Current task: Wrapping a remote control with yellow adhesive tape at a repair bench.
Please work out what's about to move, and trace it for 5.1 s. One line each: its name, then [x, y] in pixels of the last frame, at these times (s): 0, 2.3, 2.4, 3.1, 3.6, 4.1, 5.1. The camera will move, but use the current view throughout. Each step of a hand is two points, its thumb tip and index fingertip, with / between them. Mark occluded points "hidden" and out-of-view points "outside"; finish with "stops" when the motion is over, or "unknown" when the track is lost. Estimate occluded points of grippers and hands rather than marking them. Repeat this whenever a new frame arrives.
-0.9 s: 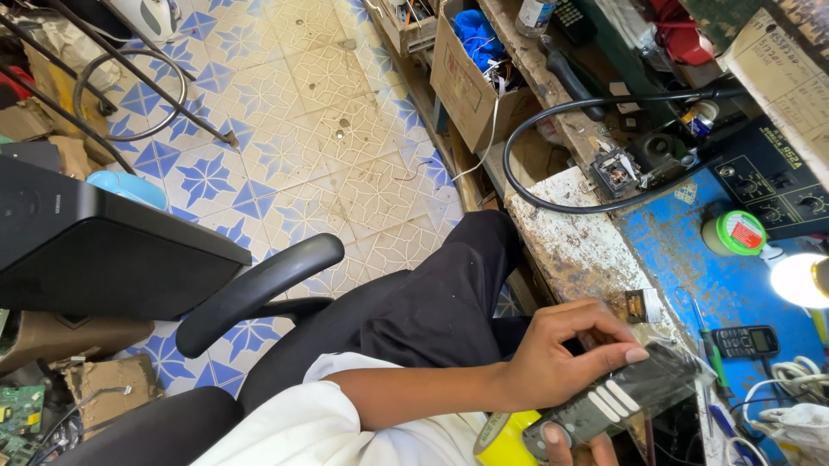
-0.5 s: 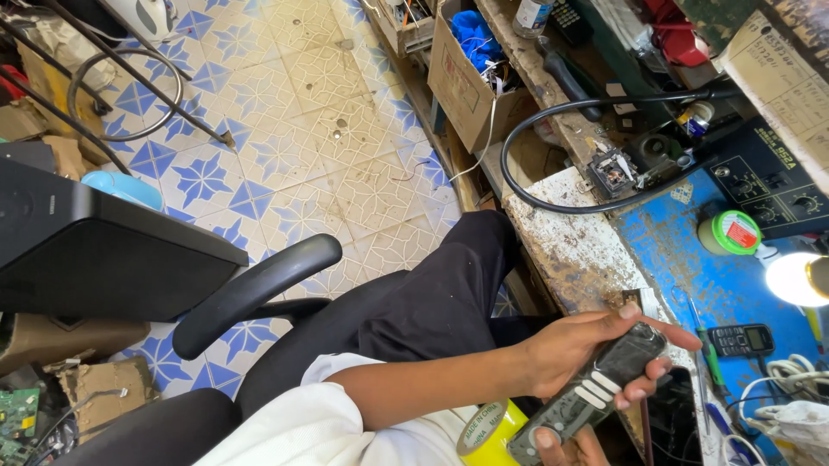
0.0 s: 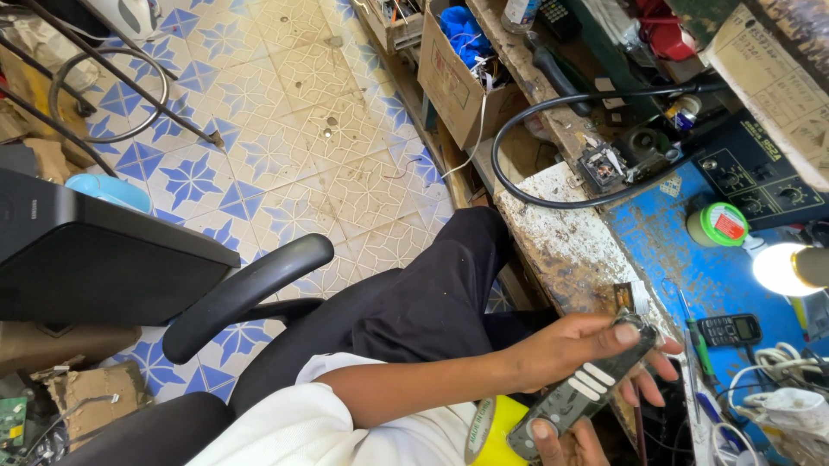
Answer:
black remote control with white buttons: [586, 386] [596, 382] [593, 382] [548, 379] [549, 362] [556, 350] [542, 353]
roll of yellow tape: hidden hidden [494, 431] [485, 430] [520, 437] [528, 431] [518, 418]
left hand: [623, 321]/[666, 364] [606, 345]/[598, 346] [603, 342]/[597, 344] [581, 277]/[645, 334] [585, 284]/[591, 317] [581, 312]/[580, 292] [588, 296]/[554, 298]

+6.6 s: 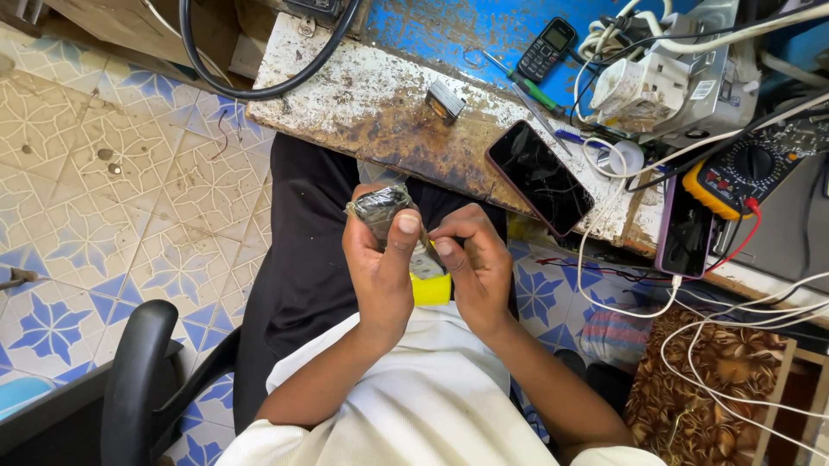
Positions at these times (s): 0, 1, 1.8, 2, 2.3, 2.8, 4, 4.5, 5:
black remote control with white buttons: [399, 227] [366, 224] [370, 224] [390, 230] [407, 234] [411, 236] [401, 240] [381, 241] [360, 233]
roll of yellow tape: [430, 285] [418, 253] [424, 260] [435, 261] [451, 263] [451, 264] [453, 288] [443, 295] [425, 283]
left hand: [409, 211]/[404, 213] [345, 197]/[363, 201] [347, 205]/[367, 212] [389, 218]/[394, 218] [416, 231]/[416, 226] [422, 232]/[421, 227] [388, 221]/[405, 224] [344, 210]/[380, 223] [306, 195]/[349, 208]
right hand: [446, 237]/[435, 235] [415, 254]/[416, 246] [426, 246]/[423, 237] [439, 249]/[432, 238] [452, 245]/[446, 239] [456, 243]/[449, 246] [436, 255]/[433, 250] [427, 273]/[422, 263] [434, 280]/[418, 269]

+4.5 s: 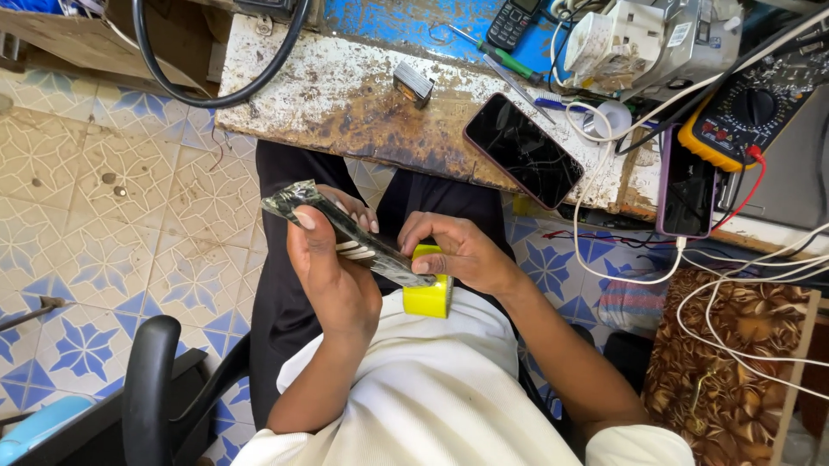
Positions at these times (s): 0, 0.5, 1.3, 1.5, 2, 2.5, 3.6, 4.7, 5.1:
black remote control with white buttons: [352, 238] [331, 232] [313, 231] [315, 226] [330, 219] [353, 206] [314, 215] [311, 217] [323, 287]
roll of yellow tape: [427, 285] [409, 274] [410, 270] [411, 267] [409, 256] [407, 295] [419, 314] [413, 288] [418, 304]
left hand: [300, 212]/[344, 220] [260, 202]/[312, 209] [208, 196]/[268, 195] [212, 186]/[269, 189] [260, 182]/[307, 172] [280, 188]/[361, 177] [230, 197]/[291, 163] [248, 175]/[236, 122] [410, 329]/[401, 267]
right hand: [409, 264]/[404, 254] [417, 270]/[401, 261] [404, 274]/[409, 271] [406, 266]/[408, 266] [394, 269]/[387, 226] [403, 250]/[390, 239] [404, 266]/[369, 244] [402, 284]/[390, 239] [395, 308]/[391, 294]

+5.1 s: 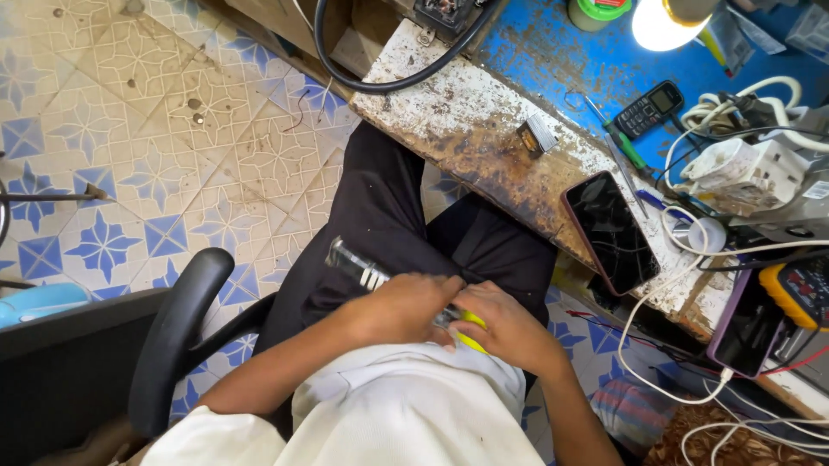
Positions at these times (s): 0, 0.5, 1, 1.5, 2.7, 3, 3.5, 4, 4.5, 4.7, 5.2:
black remote control with white buttons: [382, 280] [413, 292] [436, 261] [442, 264] [434, 266] [434, 267] [434, 276] [429, 276] [429, 277] [422, 282] [429, 276]
roll of yellow tape: [471, 330] [445, 283] [451, 248] [456, 244] [464, 249] [462, 251] [457, 255] [456, 257] [455, 251] [460, 248] [464, 251]
thin metal blade tool: [626, 177] [626, 177] [626, 177] [626, 177] [626, 150] [543, 250] [484, 249] [479, 254] [461, 261] [483, 238] [501, 228]
left hand: [450, 350]/[458, 289] [437, 307]/[428, 302] [455, 271]/[440, 267] [462, 276]/[447, 268] [448, 279]/[440, 263] [448, 276]/[441, 262] [446, 283]/[440, 266] [442, 286]/[436, 271] [441, 287]/[436, 268] [436, 298]/[429, 254] [423, 287]/[434, 239]
right hand: [448, 326]/[448, 311] [514, 262]/[516, 259] outside [827, 298]/[776, 291] [622, 157]/[633, 152] [543, 242]/[542, 244] [486, 242]/[471, 253] [474, 247]/[464, 261] [453, 260]/[452, 270] [476, 242]/[476, 256] [495, 226]/[483, 258]

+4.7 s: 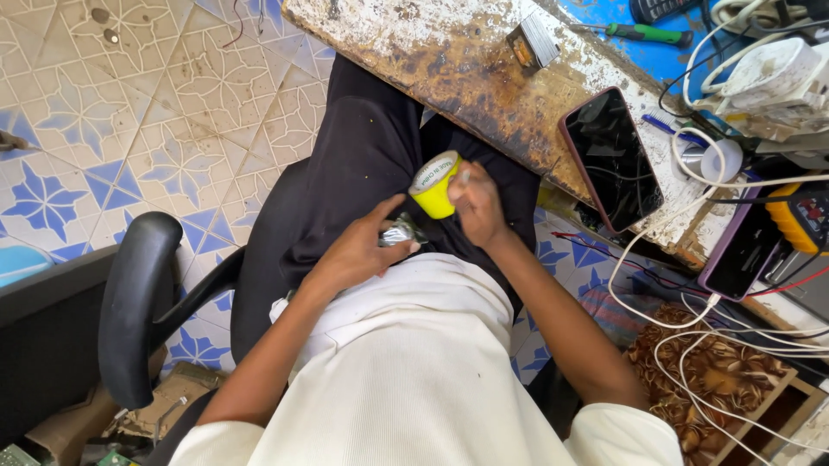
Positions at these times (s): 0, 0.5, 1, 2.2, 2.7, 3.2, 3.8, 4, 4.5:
black remote control with white buttons: [398, 234] [404, 233] [393, 237] [389, 279] [398, 287] [413, 240] [426, 247] [432, 258] [446, 276]
thin metal blade tool: [464, 179] [485, 170] hidden hidden hidden hidden hidden hidden [496, 301]
left hand: [415, 252]/[404, 200] [398, 246]/[407, 187] [386, 243]/[385, 173] [397, 251]/[395, 180] [411, 259]/[414, 184] [423, 235]/[397, 185] [410, 236]/[411, 243] [412, 234]/[410, 250] [431, 233]/[432, 217]
right hand: [456, 186]/[457, 200] [478, 168]/[464, 206] [418, 238]/[421, 230] [421, 237]/[423, 237] [435, 250]/[434, 241] [427, 251]/[440, 224] [417, 257]/[436, 253] [422, 271]/[448, 267] [457, 285]/[473, 277]

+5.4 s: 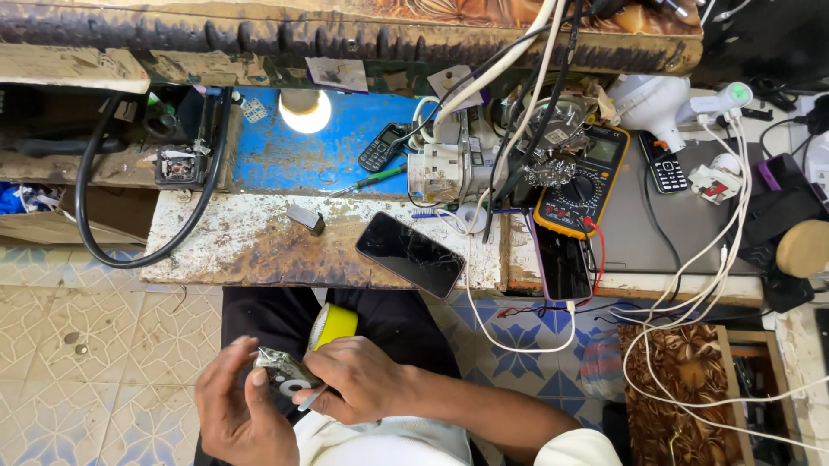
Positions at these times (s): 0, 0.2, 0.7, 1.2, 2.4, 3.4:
black remote control with white buttons: [290, 377] [291, 377] [297, 378] [311, 387] [254, 421] [213, 427]
roll of yellow tape: [333, 329] [333, 329] [333, 329] [333, 329] [333, 329] [291, 164]
thin metal blade tool: [313, 396] [314, 397] [312, 394] [313, 389] [294, 187] hidden
left hand: [253, 365]/[247, 349] [258, 373]/[263, 351] [266, 365]/[277, 342] [273, 353]/[290, 346] [225, 376]/[253, 364] [158, 398]/[200, 371]
right hand: [298, 399]/[322, 379] [297, 397]/[320, 377] [298, 395]/[318, 373] [298, 390]/[315, 374] [320, 182]/[304, 170] [260, 210]/[248, 157]

